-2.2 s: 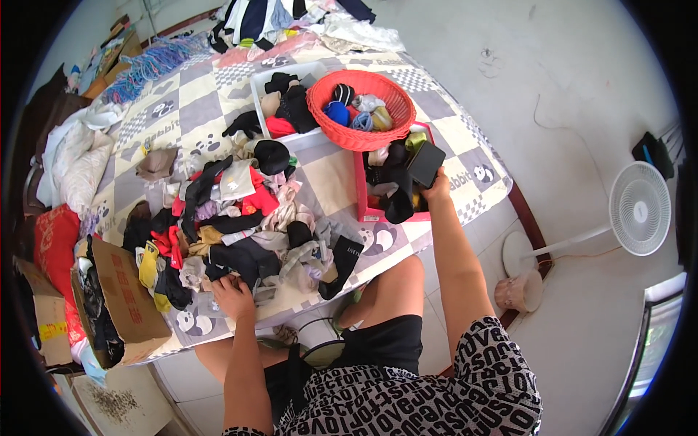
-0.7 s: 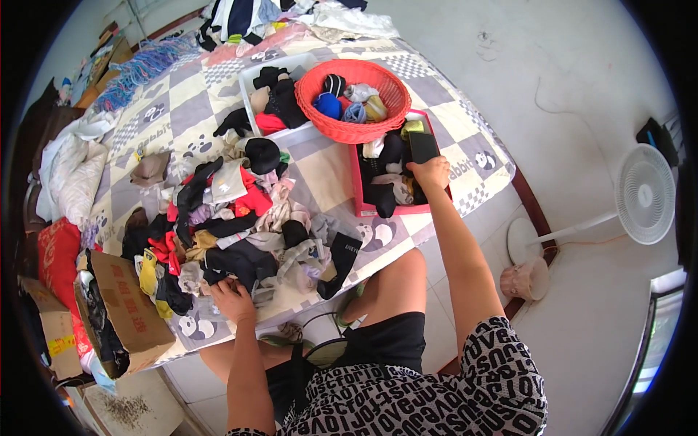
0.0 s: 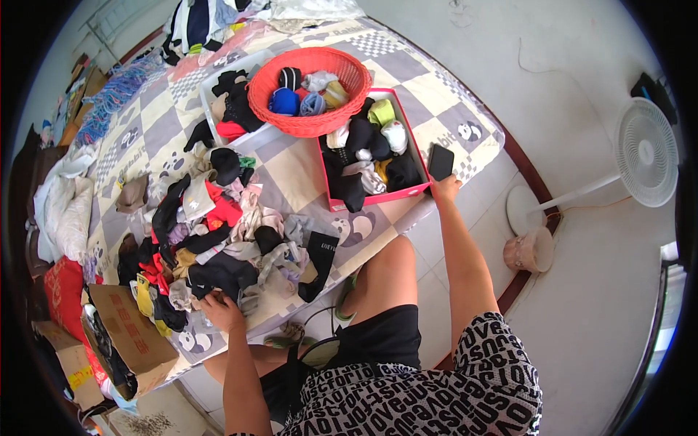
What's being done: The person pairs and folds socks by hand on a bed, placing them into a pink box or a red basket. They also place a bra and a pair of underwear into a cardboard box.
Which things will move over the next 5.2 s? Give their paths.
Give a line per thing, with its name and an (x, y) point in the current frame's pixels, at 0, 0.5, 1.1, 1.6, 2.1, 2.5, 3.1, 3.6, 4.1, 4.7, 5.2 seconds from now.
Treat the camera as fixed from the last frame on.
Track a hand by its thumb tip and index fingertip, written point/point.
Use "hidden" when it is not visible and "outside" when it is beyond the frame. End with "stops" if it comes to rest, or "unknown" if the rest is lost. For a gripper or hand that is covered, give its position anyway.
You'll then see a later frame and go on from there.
right hand: (427, 175)/(452, 176) (441, 184)/(442, 179) (448, 179)/(453, 173) (428, 185)/(435, 174) (434, 183)/(444, 175) (437, 185)/(447, 178) (429, 192)/(437, 183) (436, 193)/(445, 185) (448, 181)/(456, 174) (447, 176)/(452, 168) (441, 173)/(448, 164)

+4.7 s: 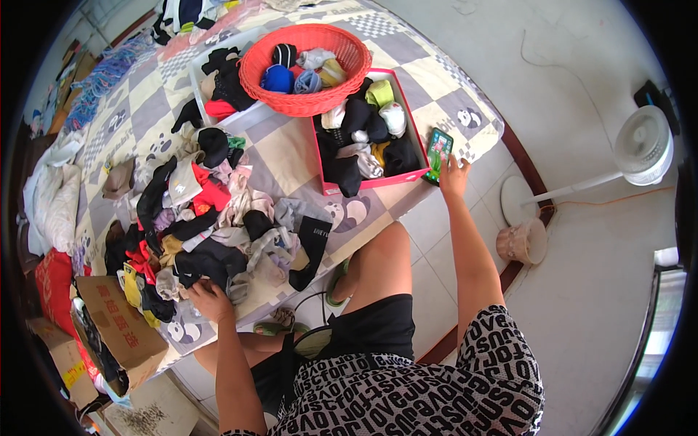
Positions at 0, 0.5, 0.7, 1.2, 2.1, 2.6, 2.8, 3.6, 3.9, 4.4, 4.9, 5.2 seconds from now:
black sock with white lettering: (312, 251) (312, 251) (312, 251) (312, 251) (308, 237) (318, 235) (316, 237) (316, 236) (313, 238) (303, 248) (277, 299) (277, 299)
gray sock with yellow cuff: (219, 252) (219, 252) (219, 252) (219, 252) (219, 252) (217, 249) (216, 245) (217, 235) (203, 240) stops
dark ankle sock with white trim: (201, 266) (201, 266) (201, 266) (201, 266) (201, 266) (201, 266) (201, 266) (201, 266) (208, 263) (219, 275) (224, 251) (231, 259)
small folded black sock: (257, 223) (257, 223) (257, 223) (257, 223) (257, 223) (257, 223) (257, 223) (257, 223) (257, 223) (257, 223) (259, 215) (281, 181)
right hand: (444, 162)/(450, 155) (438, 159)/(446, 150) (444, 161)/(453, 155) (449, 173)/(447, 174) (322, 216)/(329, 212) (334, 240)/(336, 226) (331, 243)/(334, 229) (331, 242)/(337, 226) (332, 239)/(338, 224) (331, 241)/(337, 222) (265, 211)/(262, 197) (295, 180)/(287, 184)

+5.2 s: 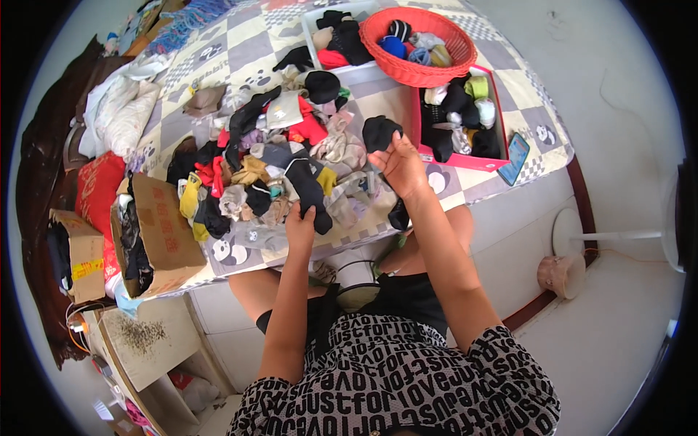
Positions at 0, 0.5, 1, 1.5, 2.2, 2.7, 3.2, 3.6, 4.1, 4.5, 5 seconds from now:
black sock with white lettering: (399, 214) (399, 214) (399, 214) (386, 180) stops
dark ankle sock with white trim: (309, 192) (327, 198) (331, 216) (317, 209) (308, 212) (293, 218) (286, 215) (298, 212) (297, 212) (313, 216) hidden
dark gray fabric piece: (213, 217) (213, 217) (213, 217) (213, 217) (213, 217) (213, 217) (213, 217) (213, 210) (237, 183) (278, 194) (308, 197)
left hand: (311, 208)/(310, 200) (335, 204)/(335, 194) (315, 203)/(317, 196) (294, 207)/(306, 207) (315, 211)/(315, 207) (288, 213)/(295, 212) (291, 219)/(288, 218) (224, 220)/(213, 216) (229, 197)/(225, 187) (247, 203)/(249, 185) (272, 206)/(266, 187)
right hand: (397, 133)/(389, 134) (359, 192)/(360, 193) (367, 235)/(367, 239) (378, 186)/(387, 171) (336, 229)/(344, 225) (376, 203)/(381, 195) (322, 228)/(309, 210) (321, 227)/(317, 206) (320, 226)/(316, 205) (320, 225)/(315, 205) (300, 205)/(301, 184)

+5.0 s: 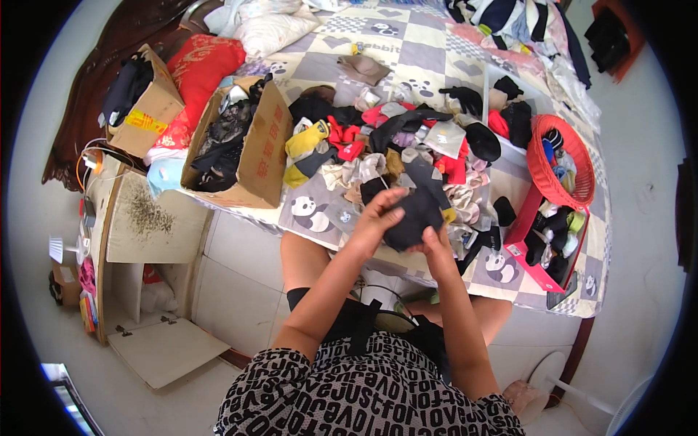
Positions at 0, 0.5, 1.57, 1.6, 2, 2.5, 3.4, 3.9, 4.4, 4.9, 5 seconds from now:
dark gray fabric piece: (413, 219) (423, 232) (498, 148) (510, 131) (512, 85) stops
taupe bra: (363, 69) (363, 69) (363, 69) (363, 69) (363, 69) (363, 69) (358, 70) (356, 150) (331, 207) (270, 183) (221, 154)
left hand: (400, 211)/(402, 192) (412, 239)/(417, 216) (366, 209)/(364, 198) (360, 208)/(357, 195) (358, 209)/(351, 193) (334, 152)/(330, 141) (360, 73)/(361, 79) (310, 192)/(335, 177) (276, 214)/(299, 203) (258, 195)/(259, 179) (217, 166)/(221, 155)
right hand: (422, 227)/(426, 208) (431, 233)/(439, 220) (499, 179)/(497, 149) (513, 159)/(512, 130) (456, 145)/(462, 130) (420, 192)/(428, 170) (420, 196)/(426, 177) (422, 187)/(429, 166) (373, 202)/(369, 181) (339, 198)/(342, 170) (338, 198)/(336, 175)

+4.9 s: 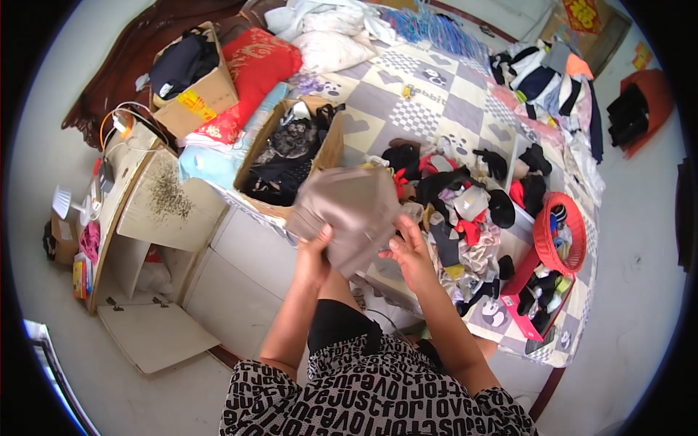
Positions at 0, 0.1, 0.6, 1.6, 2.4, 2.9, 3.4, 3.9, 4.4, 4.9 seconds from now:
taupe bra: (345, 216) (303, 177) (299, 126) stops
black underwear: (401, 158) (401, 158) (401, 158) (399, 162) (410, 228) (441, 223) (466, 243) (503, 231) (545, 202) (555, 262)
left hand: (328, 222)/(322, 204) (293, 185)/(290, 171) (300, 138)/(295, 123) (408, 170)/(399, 160) (407, 180)/(416, 184) (443, 169)/(452, 170) (504, 217)/(512, 199) (452, 204)/(444, 184) (511, 148)/(519, 130) (570, 203)/(571, 171)
right hand: (396, 240)/(399, 215) (394, 239)/(393, 218) (392, 258)/(387, 251) (424, 267)/(423, 256) (419, 266)/(420, 253) (451, 235)/(453, 236) (511, 221)/(497, 196) (548, 236)/(563, 237) (598, 203)/(603, 217) (592, 206)/(584, 224)

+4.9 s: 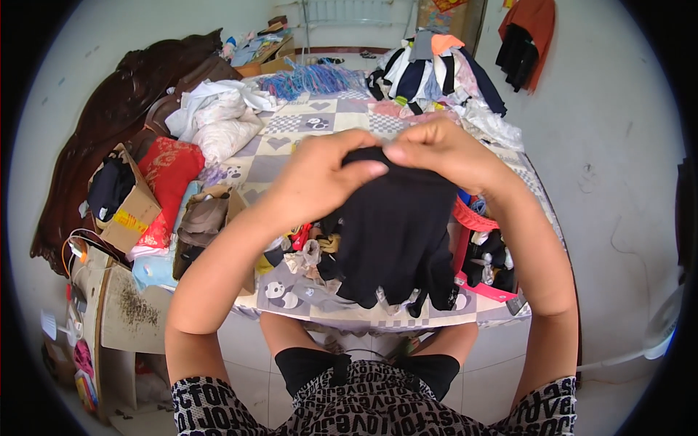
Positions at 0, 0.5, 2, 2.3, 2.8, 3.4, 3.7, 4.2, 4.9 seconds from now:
black underwear: (395, 223) (362, 189) (338, 233) (366, 261) (364, 200) (383, 213) (374, 209) (395, 243) (387, 246)
left hand: (376, 168)/(371, 143) (306, 141)/(318, 142) (359, 200)/(362, 198) (374, 217)/(393, 210) (287, 178)/(298, 164) (321, 187)/(335, 172) (298, 193)/(312, 178) (311, 231)/(342, 229) (314, 264)/(317, 250)
right hand: (392, 156)/(410, 174) (414, 153)/(442, 162) (409, 192)/(408, 175) (380, 231)/(371, 203) (454, 195)/(450, 186) (441, 177)/(438, 193) (464, 175)/(461, 181) (471, 178)/(460, 184) (473, 219)/(466, 218)

